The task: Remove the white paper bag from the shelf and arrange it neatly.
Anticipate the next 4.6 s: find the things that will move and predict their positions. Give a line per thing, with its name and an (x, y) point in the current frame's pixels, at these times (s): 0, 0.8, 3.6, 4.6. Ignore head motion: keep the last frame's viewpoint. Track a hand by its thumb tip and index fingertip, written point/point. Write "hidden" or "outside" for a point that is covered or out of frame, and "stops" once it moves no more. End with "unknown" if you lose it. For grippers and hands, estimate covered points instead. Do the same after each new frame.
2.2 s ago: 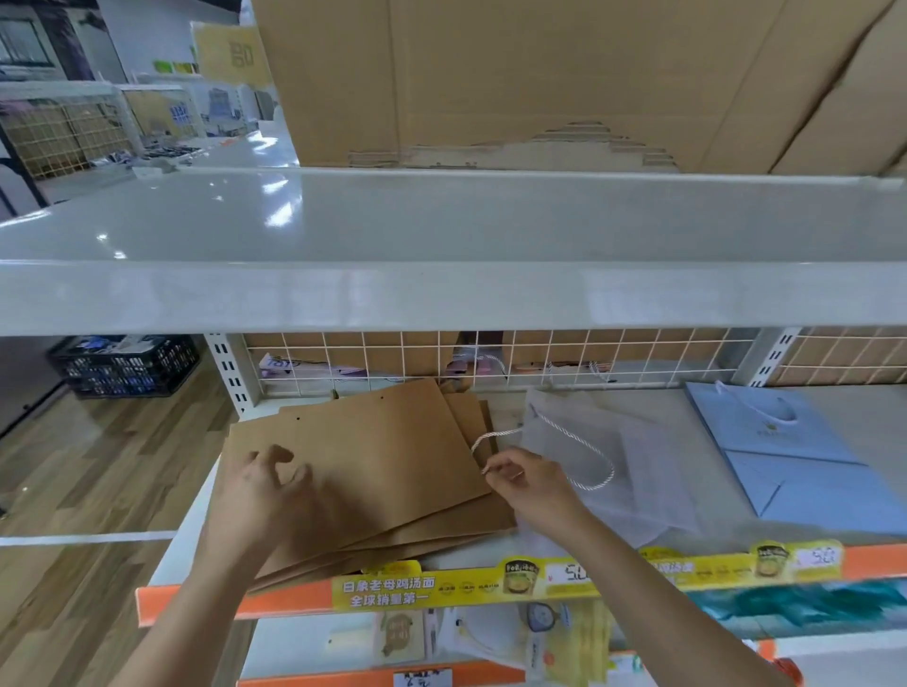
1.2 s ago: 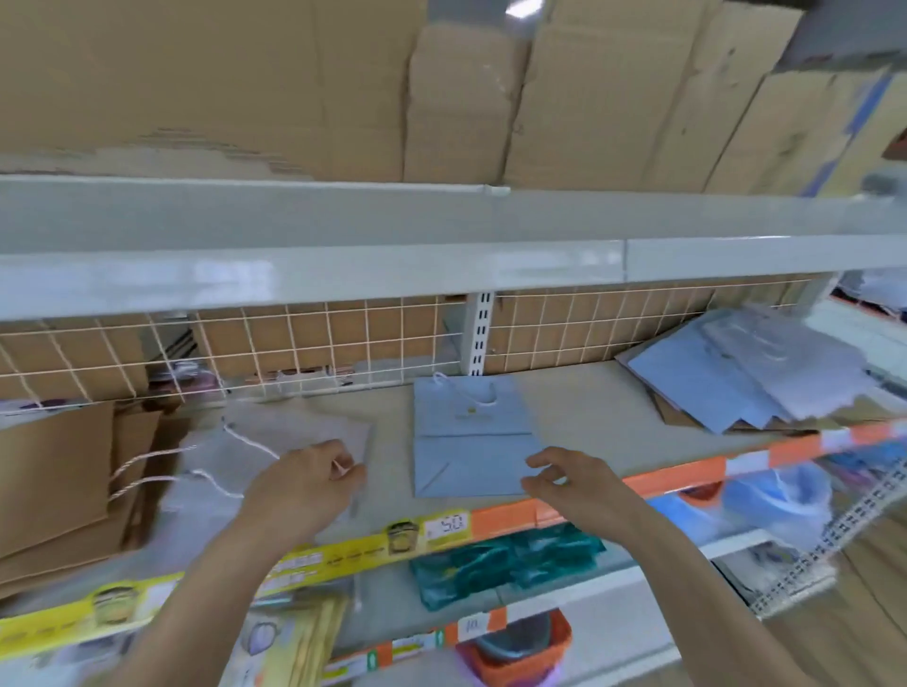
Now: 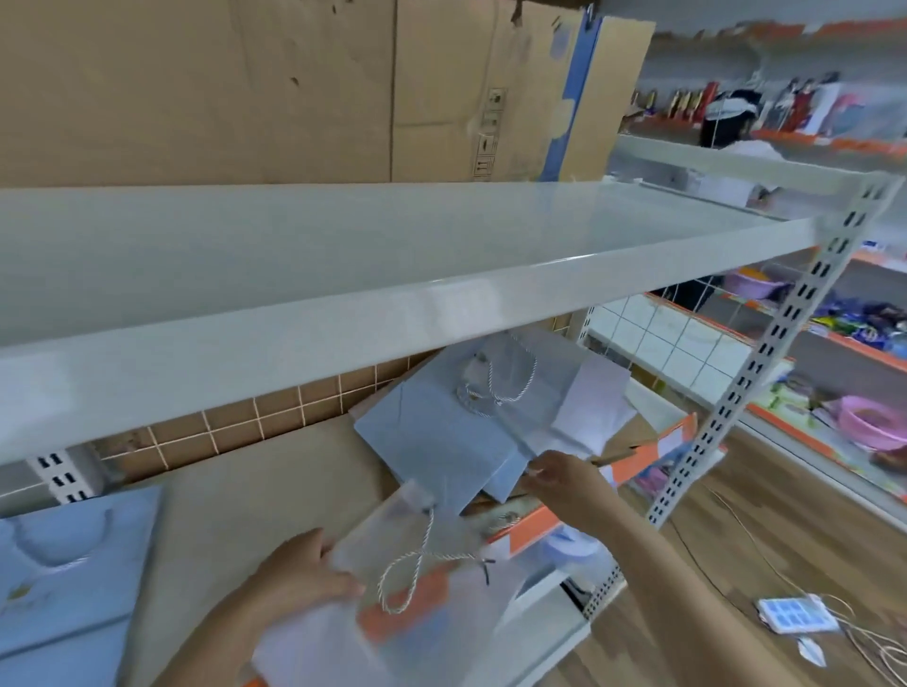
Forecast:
translucent white bag with rope handles: (394, 602) (600, 461) hidden outside
translucent white bag with rope handles: (556, 392) (559, 393) outside outside
left hand: (364, 586)/(331, 565) (477, 496)/(453, 503) unknown
right hand: (522, 477)/(526, 470) (560, 386)/(582, 349) outside outside

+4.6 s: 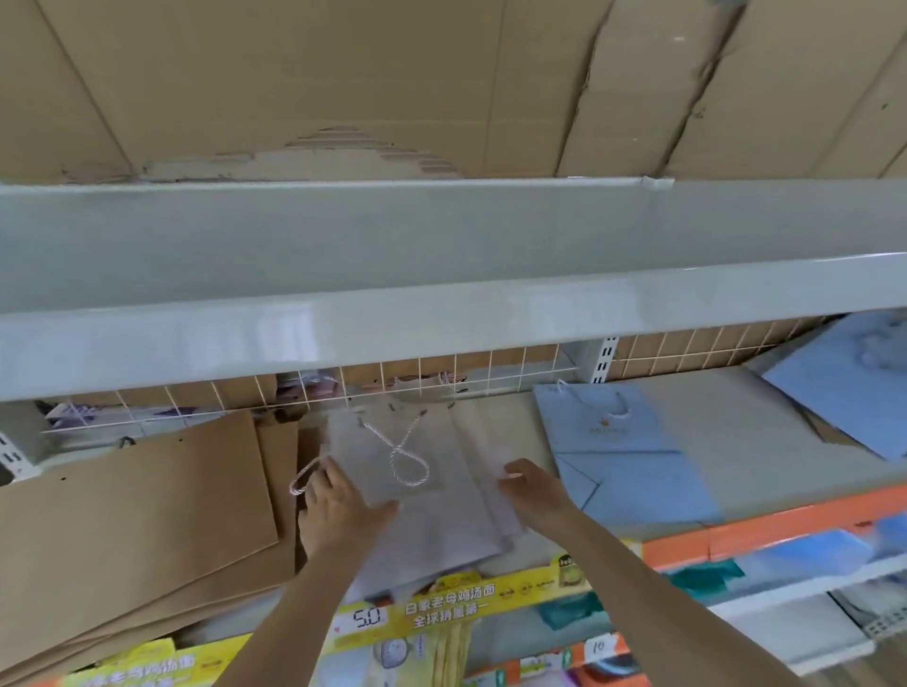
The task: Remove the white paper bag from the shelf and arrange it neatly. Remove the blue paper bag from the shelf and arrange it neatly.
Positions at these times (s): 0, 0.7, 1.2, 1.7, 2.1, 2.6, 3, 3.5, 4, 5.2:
light blue paper bag: (848, 382) (848, 382) (848, 382) (848, 382) (848, 382) (848, 382) (852, 398) (868, 392) outside (730, 491)
translucent white bag with rope handles: hidden outside outside outside outside outside outside outside outside (836, 429)
left hand: (399, 496)/(322, 456) (407, 450)/(391, 445) (588, 453)/(584, 468) (771, 453)/(758, 461) (852, 405)/(835, 412) (880, 393)/(851, 397) (892, 415)/(811, 410) (868, 397)/(816, 402) outside/(904, 372) (683, 524)/(656, 504)
right hand: (506, 480)/(502, 468) (548, 478)/(543, 474) (763, 468)/(751, 463) outside outside outside outside outside outside outside/(896, 416)

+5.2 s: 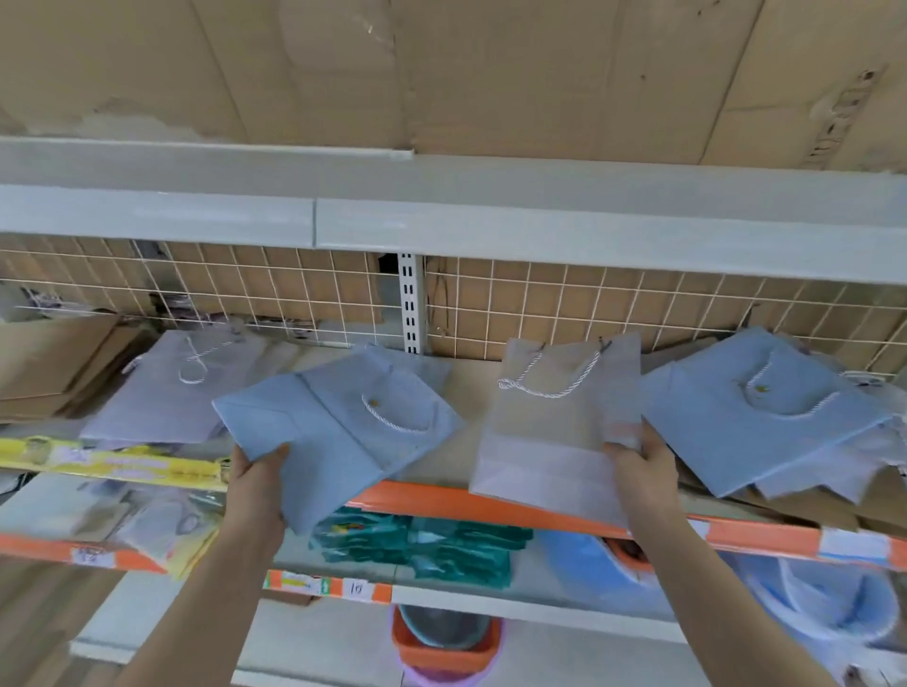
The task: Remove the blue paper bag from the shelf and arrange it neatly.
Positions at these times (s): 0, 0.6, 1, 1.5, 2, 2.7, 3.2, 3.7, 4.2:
light blue paper bag: (337, 432) (354, 416) (333, 436) (385, 411) stops
translucent white bag with rope handles: (560, 428) (479, 405) (408, 382) (216, 382) (166, 385) (184, 378) stops
left hand: (287, 447)/(272, 425) (307, 414)/(280, 425) (307, 409)/(280, 404) (97, 384)/(101, 388) outside/(0, 380) (74, 369)/(73, 373) (245, 387)/(240, 396) (423, 425)/(418, 433) (564, 399)/(559, 404)
right hand: (603, 446)/(604, 423) (516, 415)/(512, 402) (447, 389)/(442, 375) (262, 386)/(263, 374) (202, 391)/(230, 366) (230, 392)/(229, 394) (367, 423)/(372, 428) (572, 502)/(573, 504) (739, 496)/(741, 501)

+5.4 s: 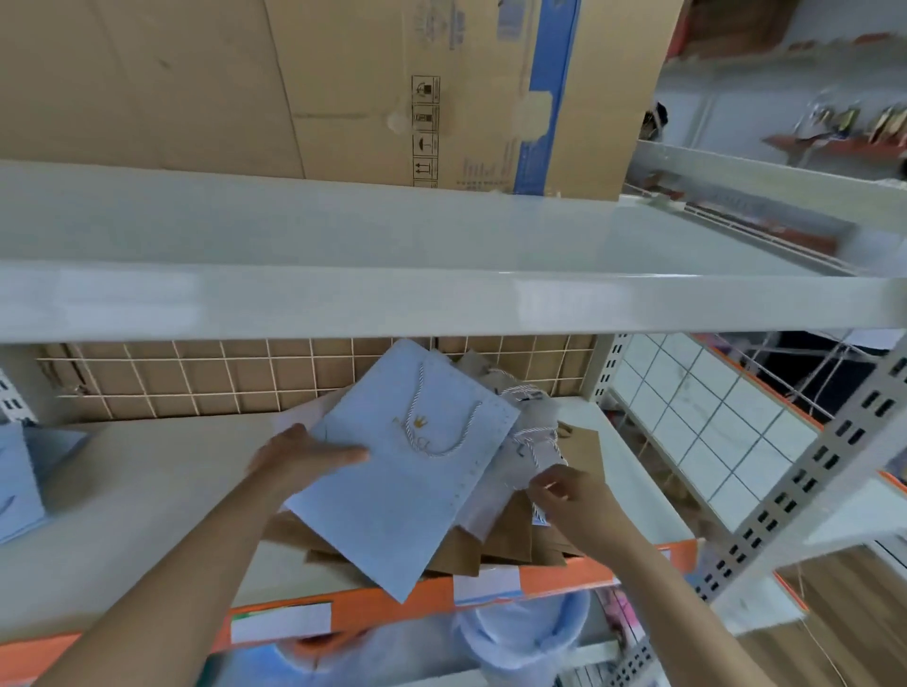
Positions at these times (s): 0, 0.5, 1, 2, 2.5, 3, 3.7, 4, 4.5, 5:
light blue paper bag: (401, 460) (250, 453) (164, 491) outside outside outside outside outside outside outside
translucent white bag with rope handles: (341, 434) (341, 434) (341, 434) (269, 427) (35, 514) outside outside outside outside outside
left hand: (371, 451)/(318, 450) (181, 454)/(187, 467) (64, 496)/(60, 510) outside outside unknown
right hand: (532, 481)/(528, 489) (481, 434)/(499, 429) (373, 449)/(422, 420) (319, 444)/(309, 423) (14, 575)/outside outside outside outside outside outside

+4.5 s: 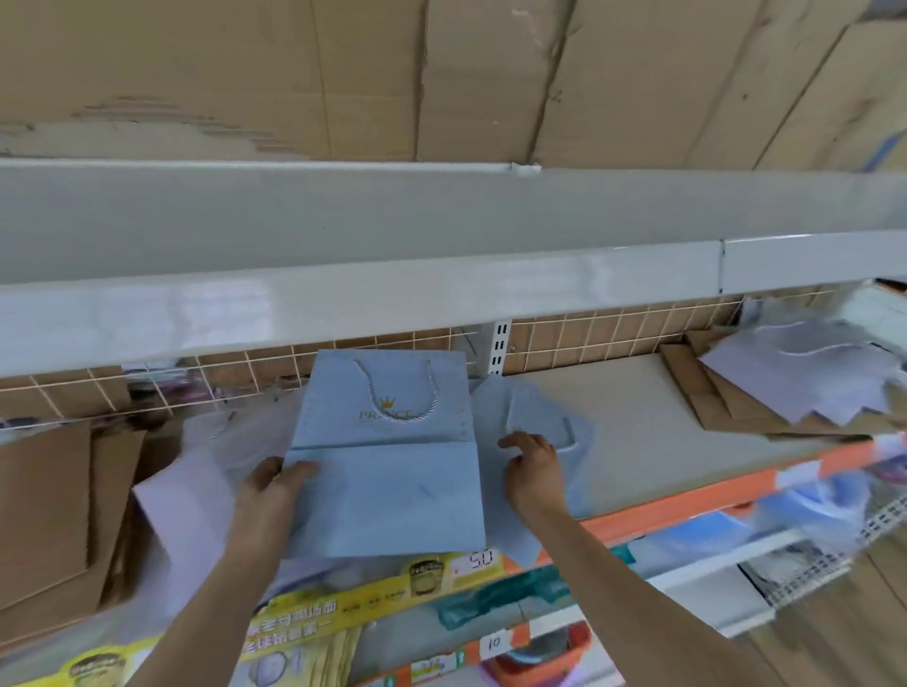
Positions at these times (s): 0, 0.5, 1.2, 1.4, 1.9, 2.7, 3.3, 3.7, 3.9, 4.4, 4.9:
light blue paper bag: (387, 453) (489, 449) (493, 438) stops
translucent white bag with rope handles: (787, 368) (787, 368) (787, 368) (787, 368) (787, 368) (786, 377) (805, 378) (787, 366) (739, 370) (731, 398) (760, 370)
translucent white bag with rope handles: hidden hidden hidden hidden hidden (850, 394) (850, 394) (850, 394) (807, 346) (852, 327) outside
left hand: (318, 465)/(315, 465) (464, 467)/(416, 449) (487, 415)/(481, 416) (529, 404)/(528, 415) (670, 388)/(668, 395) (813, 376)/(733, 341) (796, 344)/(760, 350) (744, 316)/(744, 332) (706, 327)/(693, 344) (705, 368)/(692, 383) (731, 363)/(736, 350)
right hand: (524, 462)/(502, 444) (597, 466)/(572, 452) (620, 440)/(605, 430) (643, 424)/(638, 424) (775, 404)/(774, 408) (878, 390)/(885, 396) (870, 379)/(889, 375) (861, 378)/outside (841, 368)/(862, 367) (891, 344)/(885, 332) outside

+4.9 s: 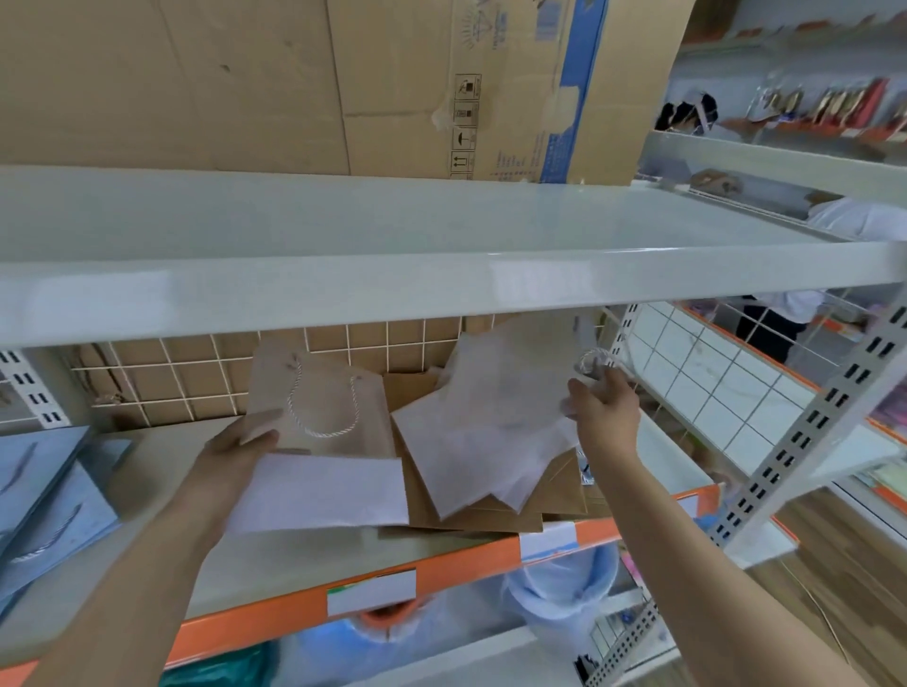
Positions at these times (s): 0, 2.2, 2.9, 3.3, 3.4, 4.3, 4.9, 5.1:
translucent white bag with rope handles: (319, 446) outside outside outside outside outside hidden hidden
translucent white bag with rope handles: (517, 380) outside outside outside outside outside hidden hidden
right hand: (575, 386)/(575, 370) outside outside outside outside outside (347, 542)/(332, 546) (426, 500)/(424, 493)

